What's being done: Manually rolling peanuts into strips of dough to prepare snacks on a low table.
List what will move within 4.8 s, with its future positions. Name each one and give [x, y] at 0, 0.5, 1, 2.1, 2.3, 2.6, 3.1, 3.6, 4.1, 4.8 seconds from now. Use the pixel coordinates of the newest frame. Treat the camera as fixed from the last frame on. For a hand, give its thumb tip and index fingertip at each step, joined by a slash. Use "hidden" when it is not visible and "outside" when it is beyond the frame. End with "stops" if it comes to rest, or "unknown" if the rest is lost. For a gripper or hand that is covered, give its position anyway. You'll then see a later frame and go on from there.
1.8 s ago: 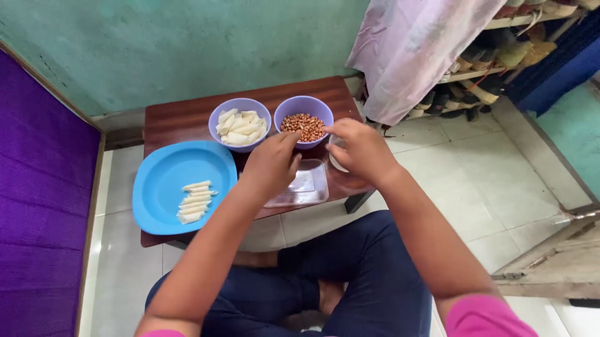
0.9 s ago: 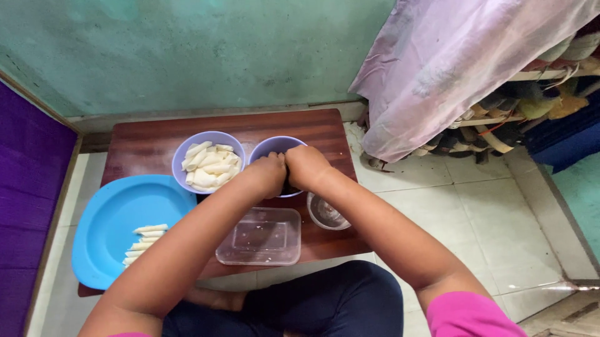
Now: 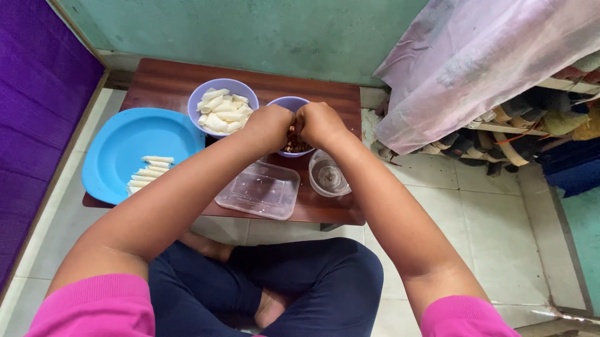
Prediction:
thin white dough strip: hidden hidden hidden hidden hidden hidden hidden hidden [235, 115] [223, 172]
reddish-brown peanut: hidden hidden hidden [269, 181] [259, 182] [238, 176] hidden hidden hidden hidden
left hand: [282, 133]/[285, 131] [287, 138]/[286, 132] [286, 133]/[289, 133] [268, 188]/[269, 180] [255, 186]/[257, 179] [239, 180]/[240, 173] [224, 172]/[229, 164] [207, 159]/[207, 126] [203, 156]/[204, 124] [218, 186]/[216, 173]
right hand: [303, 129]/[298, 133] [302, 132]/[294, 113] [297, 134]/[290, 112] [271, 188]/[266, 175] [259, 183]/[253, 173] [239, 175]/[232, 169] [247, 189]/[242, 184] [241, 129]/[241, 128] [236, 120]/[237, 119] [231, 181]/[235, 170]

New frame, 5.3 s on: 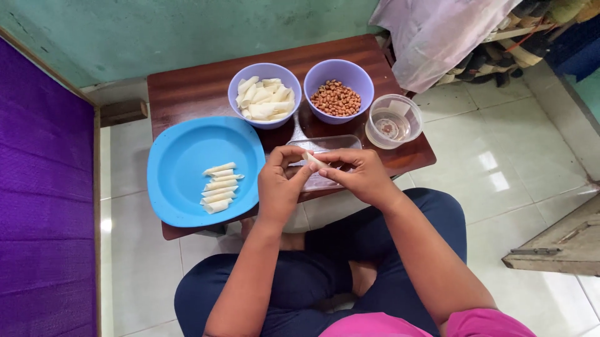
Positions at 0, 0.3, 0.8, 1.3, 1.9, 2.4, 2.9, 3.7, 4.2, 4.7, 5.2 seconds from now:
thin white dough strip: [314, 161] [314, 164] [318, 170] [308, 166] [310, 171] [315, 173] [316, 171] [318, 171] [318, 172] [317, 173] [321, 177]
left hand: [313, 164]/[303, 152] [309, 158]/[311, 162] [314, 179]/[319, 157] [307, 177]/[310, 146] [309, 166]/[311, 153] [309, 165]/[306, 158] [312, 165]/[310, 159] [314, 165]/[311, 160] [314, 165]/[310, 162] [313, 166]/[308, 162] [322, 172]/[312, 164]
right hand: [321, 175]/[317, 160] [323, 170]/[319, 167] [326, 161]/[325, 164] [327, 169]/[324, 161] [328, 163]/[327, 158] [320, 165]/[317, 162] [318, 163]/[317, 160] [318, 166]/[319, 162] [319, 168]/[319, 161] stops

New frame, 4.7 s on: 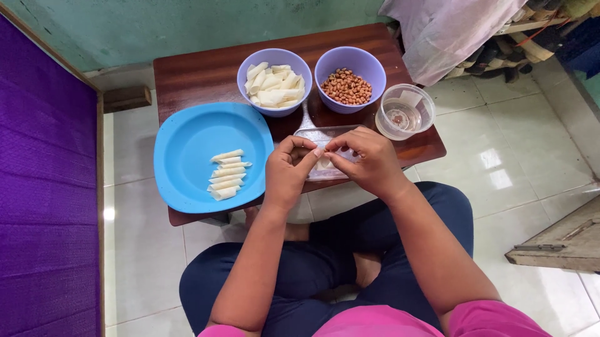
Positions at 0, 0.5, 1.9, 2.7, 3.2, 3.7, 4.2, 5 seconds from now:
left hand: [318, 154]/[314, 149] [328, 159]/[317, 151] [324, 158]/[311, 159] [326, 161]/[309, 162] [327, 162]/[313, 165] [325, 161]/[313, 165] [324, 159]/[314, 161] [321, 159]/[316, 149]
right hand: [330, 153]/[330, 149] [329, 157]/[330, 156] [328, 172]/[321, 142] [329, 161]/[324, 138] [329, 160]/[324, 134] [325, 161]/[323, 139] [325, 159]/[326, 145] [324, 161]/[329, 146]

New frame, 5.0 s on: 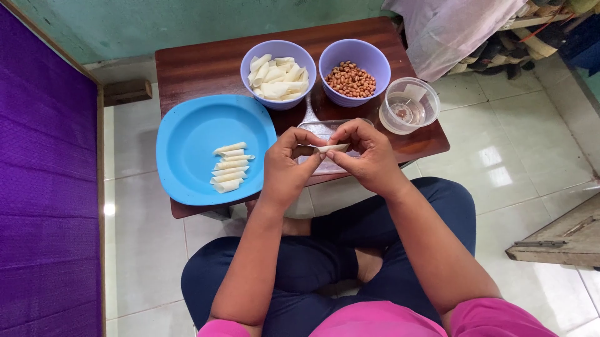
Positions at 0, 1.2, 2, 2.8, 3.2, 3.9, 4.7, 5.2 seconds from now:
thin white dough strip: [332, 148] [331, 152] [336, 162] [330, 139] [327, 138] [323, 138] [328, 143] [323, 141]
left hand: [324, 154]/[319, 144] [329, 157]/[319, 140] [332, 166]/[324, 140] [327, 150]/[317, 136] [329, 152]/[316, 137] [322, 152]/[312, 137] [328, 156]/[317, 140] [323, 153]/[311, 141]
right hand: [327, 156]/[333, 140] [325, 160]/[332, 144] [332, 166]/[321, 136] [332, 148]/[343, 100] [328, 147]/[337, 107] [328, 149]/[334, 105] [330, 152]/[332, 115] [332, 148]/[334, 108]

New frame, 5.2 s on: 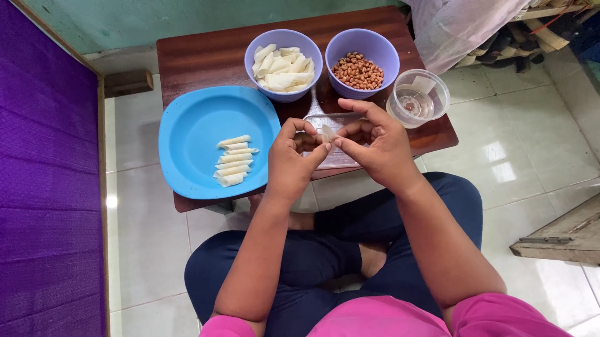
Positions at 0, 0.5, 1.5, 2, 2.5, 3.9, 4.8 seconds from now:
thin white dough strip: [328, 135] [326, 136] [331, 142] [340, 132] [328, 133] [336, 135] [340, 127]
left hand: [328, 147]/[315, 135] [334, 148]/[312, 137] [332, 151]/[324, 135] [341, 145]/[330, 129] [332, 143]/[310, 132] [340, 143]/[327, 133] [339, 137]/[331, 126]
right hand: [337, 142]/[340, 101] [336, 143]/[337, 97] [330, 152]/[333, 106] [337, 136]/[347, 95] [338, 144]/[350, 94] [343, 144]/[348, 100] [342, 139]/[351, 102]

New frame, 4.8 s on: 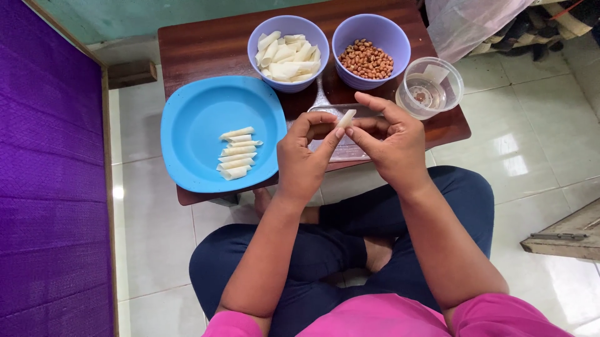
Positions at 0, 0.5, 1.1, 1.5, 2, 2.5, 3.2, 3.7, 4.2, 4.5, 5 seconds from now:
thin white dough strip: [345, 120] [348, 126] [364, 132] [388, 143] [399, 129] [367, 104] [365, 108] [363, 124] [355, 124] stops
left hand: [343, 130]/[335, 119] [358, 141]/[340, 121] [359, 140]/[352, 124] [378, 152]/[372, 131] [388, 139]/[379, 122] [360, 115]/[352, 99] [353, 107]/[357, 93] [355, 114]/[360, 102] [353, 113]/[346, 103] [350, 112]/[341, 108] [348, 114]/[339, 102]
right hand: [347, 133]/[357, 93] [350, 131]/[359, 100] [361, 146]/[368, 115] [380, 154]/[389, 132] [385, 139]/[394, 125] [360, 114]/[365, 92] [358, 111]/[358, 98] [357, 117]/[357, 109] [355, 115]/[355, 109] stops

